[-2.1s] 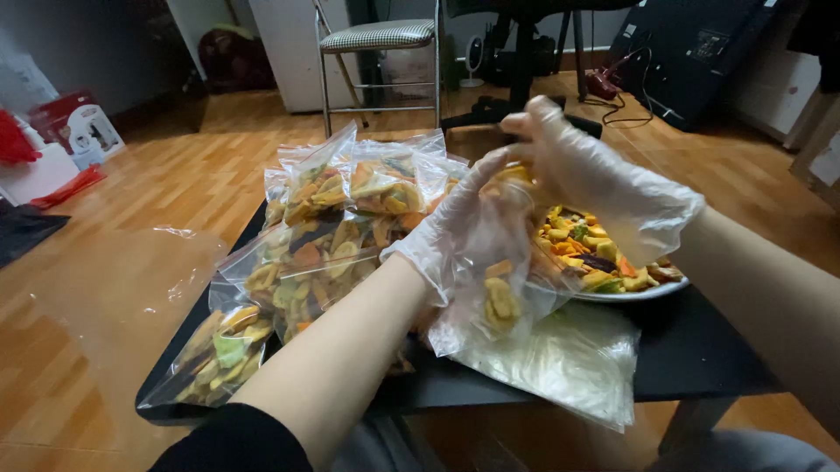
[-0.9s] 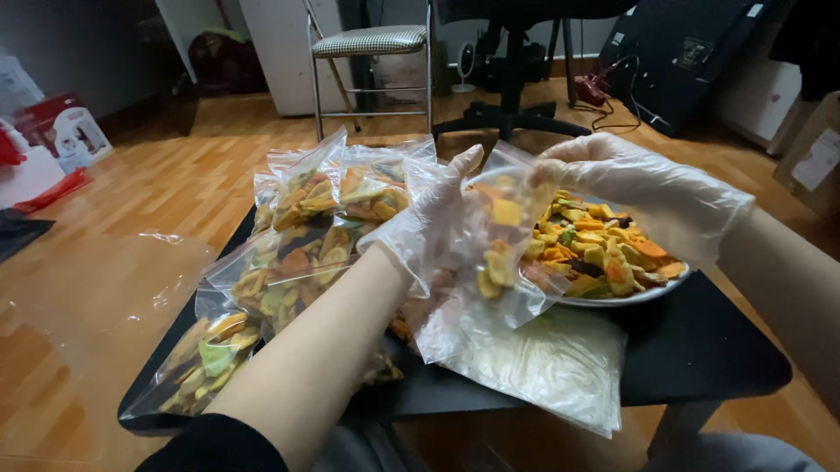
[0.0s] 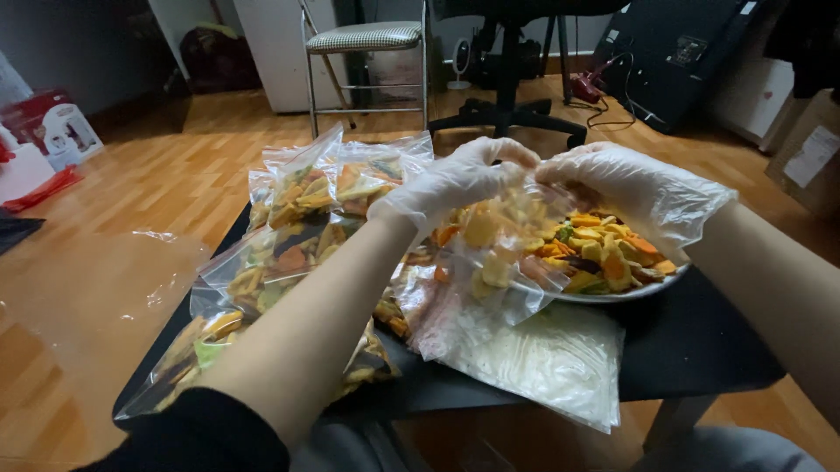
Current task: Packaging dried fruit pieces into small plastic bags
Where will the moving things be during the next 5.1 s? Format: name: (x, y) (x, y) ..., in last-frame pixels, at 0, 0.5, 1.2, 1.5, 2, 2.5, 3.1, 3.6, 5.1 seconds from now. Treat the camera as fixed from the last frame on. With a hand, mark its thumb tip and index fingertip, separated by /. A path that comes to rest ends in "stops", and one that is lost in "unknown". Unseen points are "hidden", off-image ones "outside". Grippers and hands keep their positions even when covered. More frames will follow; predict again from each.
clear zip bag of dried fruit: (499, 239) (500, 241) (493, 253) (475, 271) (428, 295) (477, 262) (480, 254) (473, 263) (410, 277)
handful of dried fruit pieces: hidden hidden hidden hidden (477, 212) (536, 171) (534, 197) hidden hidden
left hand: (531, 174)/(541, 168) (519, 174)/(519, 168) (513, 196)/(513, 193) (478, 203)/(484, 204) (427, 216)/(443, 224) (483, 184)/(496, 183) (509, 182)/(514, 184) (495, 186)/(495, 192) (400, 203)/(410, 195)
right hand: (529, 173)/(544, 182) (531, 168)/(534, 181) (518, 218)/(514, 216) (498, 234)/(501, 224) (462, 230)/(442, 216) (511, 163)/(513, 151) (507, 174)/(514, 175) (528, 168)/(511, 184) (444, 287)/(440, 261)

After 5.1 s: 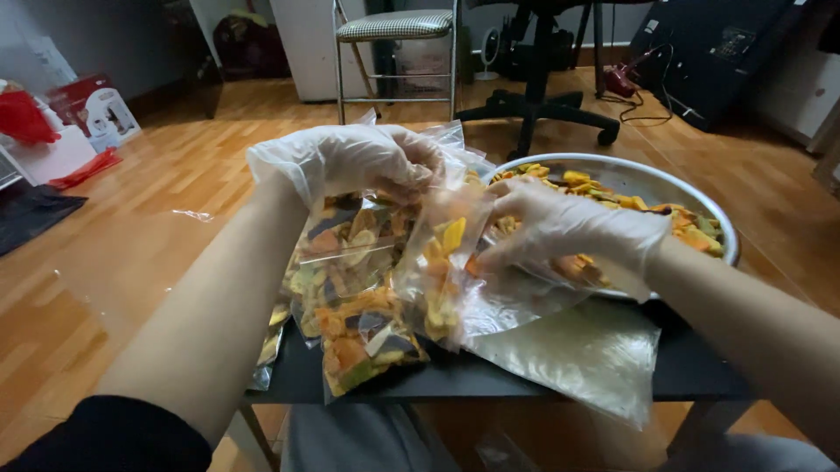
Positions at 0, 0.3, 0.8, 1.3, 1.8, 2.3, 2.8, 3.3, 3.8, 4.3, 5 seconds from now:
clear zip bag of dried fruit: (444, 262) (441, 259) (483, 245) (495, 242) (504, 238) (514, 224) (511, 237) stops
handful of dried fruit pieces: hidden hidden hidden (567, 189) (570, 161) (576, 181) hidden hidden hidden hidden hidden
handful of dried fruit pieces: hidden hidden hidden hidden hidden hidden hidden (575, 219) (588, 182) (569, 184) hidden
left hand: (437, 188)/(447, 180) (442, 182)/(455, 180) (521, 173)/(525, 170) (514, 168)/(523, 173) (524, 163)/(532, 168) (539, 151)/(551, 154) (525, 156)/(530, 163) (525, 164)/(531, 169) (525, 166)/(531, 169) (545, 167)/(556, 173) (520, 154)/(533, 153)
right hand: (479, 273)/(475, 248) (463, 280)/(454, 261) (508, 232)/(506, 211) (542, 196)/(545, 180) (554, 149)/(560, 139) (565, 135)/(545, 149) (586, 254)/(568, 210) (557, 254)/(558, 220) (578, 210)/(577, 183) (567, 186)/(571, 199) (570, 146)/(566, 147)

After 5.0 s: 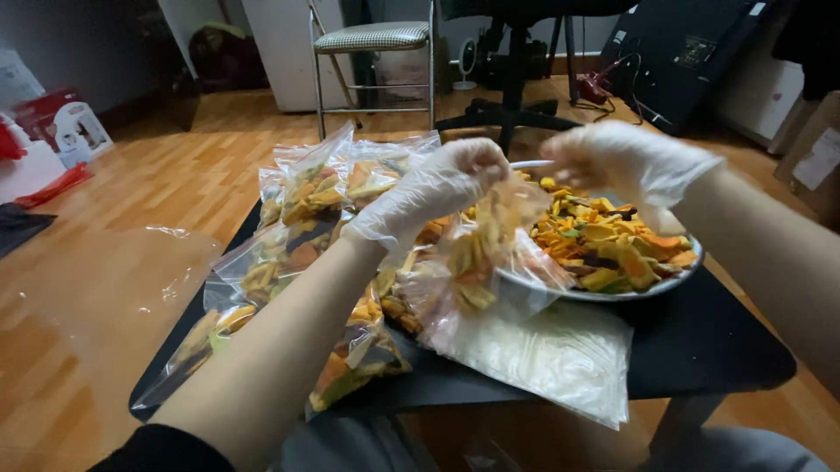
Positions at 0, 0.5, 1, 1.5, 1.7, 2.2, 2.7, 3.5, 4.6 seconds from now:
handful of dried fruit pieces: hidden hidden (570, 178) (580, 169) (582, 174) (577, 180) (579, 173) (542, 190) hidden
left hand: (494, 164)/(506, 163) (506, 175)/(515, 174) (512, 176)/(519, 183) (510, 173)/(516, 182) (505, 176)/(514, 184) (507, 178)/(509, 184) (507, 174)/(508, 184) (504, 167)/(510, 173) (499, 159)/(507, 167)
right hand: (540, 155)/(537, 157) (517, 213)/(531, 204) (554, 178)/(547, 180) (577, 168)/(563, 167) (578, 174)/(561, 173) (572, 196)/(557, 191) (577, 183)/(561, 182) (555, 179)/(548, 184) (531, 152)/(507, 175)

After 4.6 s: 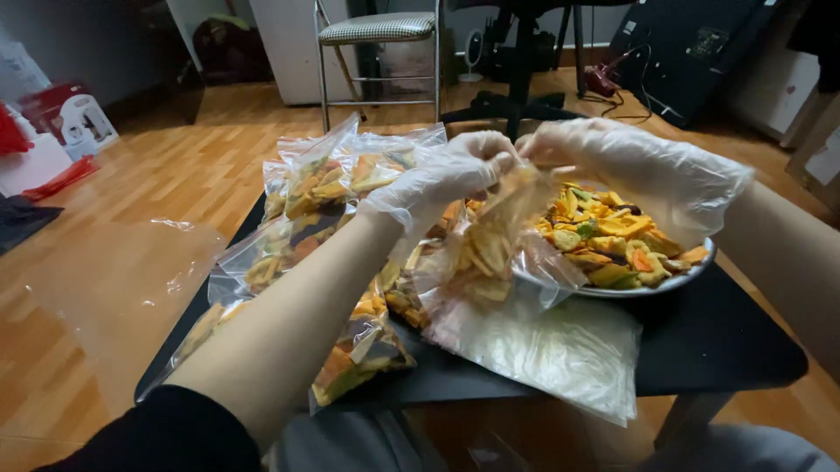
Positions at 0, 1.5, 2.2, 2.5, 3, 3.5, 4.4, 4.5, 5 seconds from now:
clear zip bag of dried fruit: (496, 236) (505, 255) (503, 254) (501, 254) (505, 250) (505, 230) (508, 215) stops
handful of dried fruit pieces: hidden (552, 147) (560, 168) (550, 182) hidden hidden hidden hidden hidden
left hand: (503, 152)/(511, 159) (521, 165)/(523, 172) (524, 162)/(522, 168) (521, 163)/(518, 173) (518, 160)/(516, 168) (474, 132)/(490, 151) (509, 141)/(506, 187) (511, 151)/(510, 185) (501, 159)/(496, 159)
right hand: (536, 143)/(511, 168) (535, 150)/(532, 147) (538, 165)/(516, 163) (524, 162)/(509, 170) (543, 137)/(529, 152) (526, 159)/(523, 169) (523, 133)/(522, 137) (521, 138)/(527, 144) (543, 145)/(533, 162)

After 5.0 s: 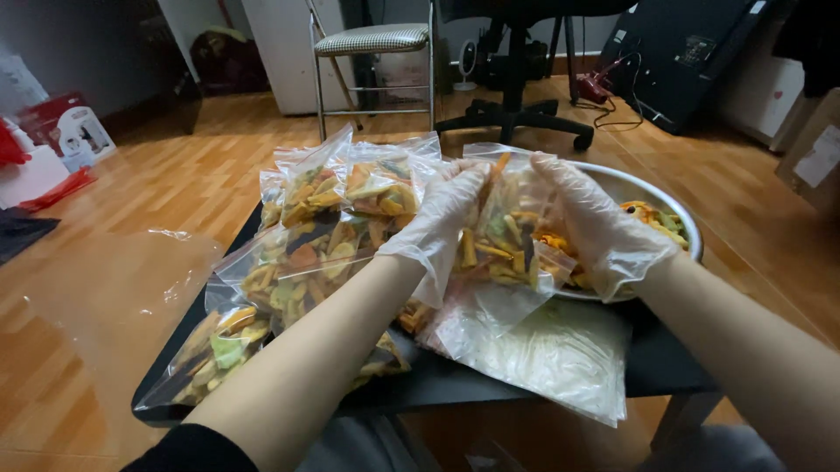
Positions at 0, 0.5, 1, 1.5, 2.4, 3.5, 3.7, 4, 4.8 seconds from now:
clear zip bag of dried fruit: (501, 220) (489, 192) (506, 212) (504, 209) (504, 206) (521, 225) (523, 226) stops
left hand: (492, 168)/(487, 169) (486, 131)/(478, 131) (524, 207)/(506, 186) (520, 201)/(499, 181) (511, 189)/(486, 176) (502, 157)/(496, 162) (511, 162)/(509, 169) (512, 164)/(510, 171) (506, 173)/(499, 174)
right hand: (529, 156)/(521, 172) (547, 160)/(503, 191) (498, 199)/(509, 200) (502, 203)/(503, 185) (502, 195)/(503, 181) (546, 173)/(550, 177) (556, 169)/(559, 171) (549, 170)/(552, 175) (543, 178)/(547, 178)

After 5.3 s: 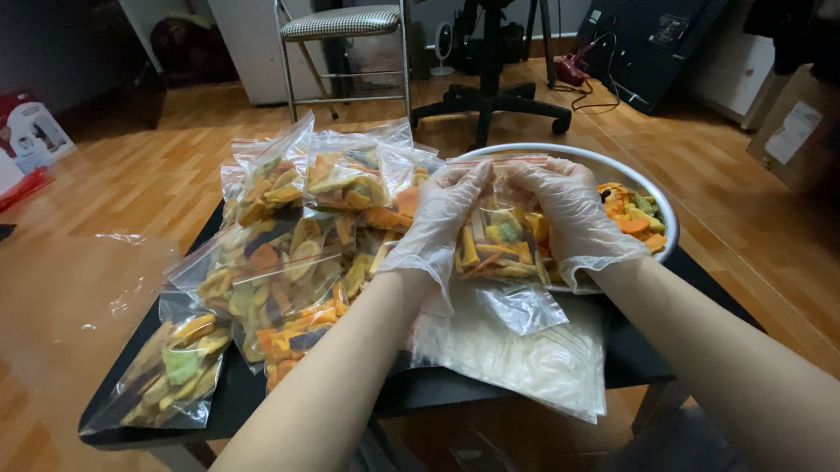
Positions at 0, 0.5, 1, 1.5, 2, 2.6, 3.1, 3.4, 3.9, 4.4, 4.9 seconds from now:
clear zip bag of dried fruit: (499, 223) (499, 227) (499, 223) (502, 222) (501, 224) (502, 226) (502, 228) (502, 227) (503, 222) (499, 220) (390, 112)
left hand: (495, 161)/(489, 170) (503, 166)/(499, 170) (485, 171)/(474, 172) (479, 161)/(472, 160) (482, 161)/(476, 161) (493, 178)/(492, 176) (502, 174)/(497, 171) (493, 174)/(491, 174) (476, 163)/(478, 165) (458, 155)/(469, 164) (357, 64)/(376, 56)
right hand: (504, 166)/(511, 167) (493, 171)/(501, 165) (504, 169)/(514, 165) (498, 171)/(510, 165) (499, 168)/(508, 161) (499, 172)/(506, 167) (489, 173)/(502, 167) (492, 171)/(507, 166) (520, 160)/(517, 164) (523, 159)/(524, 158) (533, 142)/(527, 152)

